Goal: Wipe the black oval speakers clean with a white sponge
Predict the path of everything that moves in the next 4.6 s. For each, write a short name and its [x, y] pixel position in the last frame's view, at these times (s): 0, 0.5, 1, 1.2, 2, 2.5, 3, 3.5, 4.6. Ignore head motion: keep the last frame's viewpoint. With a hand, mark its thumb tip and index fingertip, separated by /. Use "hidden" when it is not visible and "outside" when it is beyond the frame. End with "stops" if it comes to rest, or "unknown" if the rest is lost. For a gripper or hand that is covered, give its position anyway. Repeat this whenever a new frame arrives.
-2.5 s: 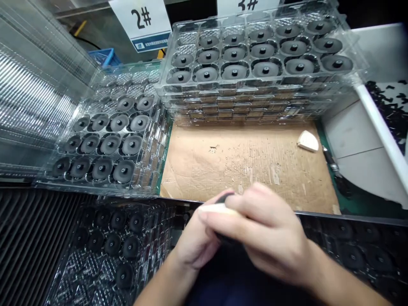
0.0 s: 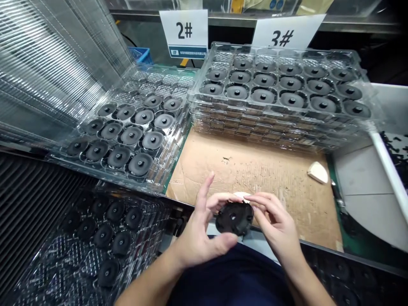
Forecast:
black oval speaker: [234, 218] [238, 236] [250, 258] [254, 253] [268, 225] [262, 221] [263, 219] [256, 212] [213, 192]
left hand: [237, 240]/[212, 174] [249, 271]/[224, 187] [259, 304]/[239, 195] [260, 299]/[240, 196] [257, 226]/[266, 235] [252, 223]/[258, 231] [251, 218]/[261, 228] [247, 211]/[253, 222] [204, 190]/[204, 204]
right hand: [254, 206]/[245, 200] [250, 246]/[245, 237] [261, 273]/[265, 270] [272, 266]/[273, 262] [289, 221]/[275, 245] [279, 217]/[266, 238] [281, 216]/[270, 240] [282, 215]/[254, 214] [252, 190]/[243, 188]

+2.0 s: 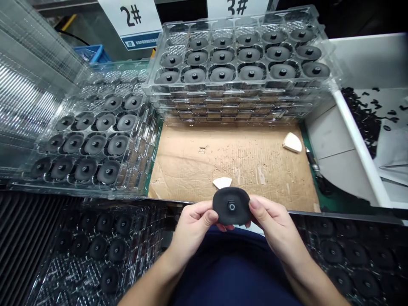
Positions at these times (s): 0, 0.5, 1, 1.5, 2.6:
black oval speaker: [232, 207] [228, 204] [230, 202] [223, 196] [179, 186]
left hand: [218, 210]/[235, 216] [213, 209]/[228, 214] [212, 205]/[230, 211] [209, 198]/[221, 207] [165, 187]/[174, 200]
right hand: [248, 199]/[240, 224] [242, 197]/[235, 219] [244, 196]/[240, 220] [246, 194]/[225, 198] [225, 175]/[220, 174]

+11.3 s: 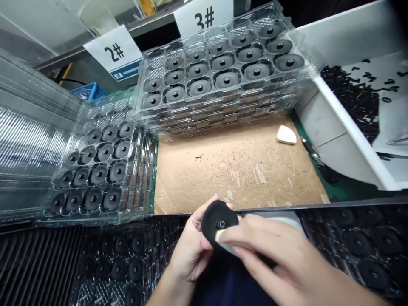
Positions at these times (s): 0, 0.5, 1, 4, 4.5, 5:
black oval speaker: [220, 224] [211, 227] [202, 230] hidden hidden [188, 218]
white wedge sponge: [226, 241] [217, 218] [199, 203] hidden hidden [197, 215]
right hand: [236, 236]/[217, 235] [223, 227]/[205, 232] [211, 206]/[195, 204] [232, 243]/[205, 252] [213, 234]/[191, 231] [204, 220]/[188, 214]

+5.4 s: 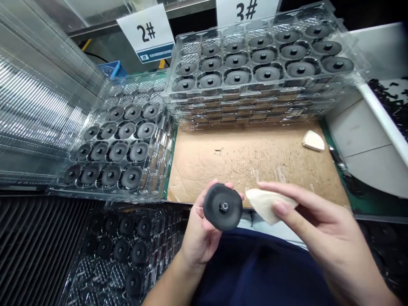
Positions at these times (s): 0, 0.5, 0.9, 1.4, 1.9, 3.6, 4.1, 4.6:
black oval speaker: [223, 207] [232, 208] [244, 218] [262, 216] [259, 213] hidden [245, 219] [247, 215]
white wedge sponge: [269, 204] [260, 195] [253, 188] [304, 202] [262, 205] [234, 206] [261, 194] [246, 222]
left hand: [222, 222]/[218, 183] [228, 228]/[232, 190] [234, 225]/[241, 189] [251, 226]/[257, 192] [259, 236]/[248, 188] unknown
right hand: [259, 207]/[248, 191] [245, 231]/[221, 218] [278, 193]/[254, 190] [298, 206]/[286, 193] [287, 220]/[269, 200] [257, 211]/[229, 212] [265, 194]/[253, 186] [285, 218]/[259, 210]

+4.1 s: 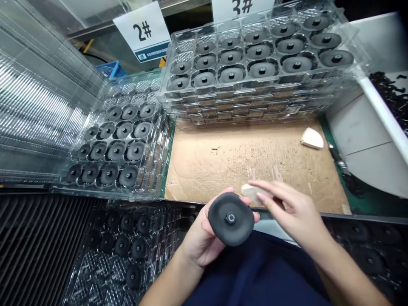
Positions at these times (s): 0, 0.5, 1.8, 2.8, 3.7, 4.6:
black oval speaker: [230, 218] [234, 215] [204, 206] [181, 215] [183, 216] [165, 145]
white wedge sponge: [254, 194] [232, 222] [205, 226] hidden [207, 174] [207, 174]
left hand: [215, 225]/[232, 192] [234, 221]/[232, 191] [203, 216]/[209, 182] [172, 214]/[194, 191] [186, 239]/[140, 195] [154, 142]/[160, 143]
right hand: [257, 194]/[246, 185] [268, 218]/[242, 211] [209, 221]/[191, 211] [179, 194]/[164, 195] [211, 212]/[209, 194] [230, 129]/[231, 138]

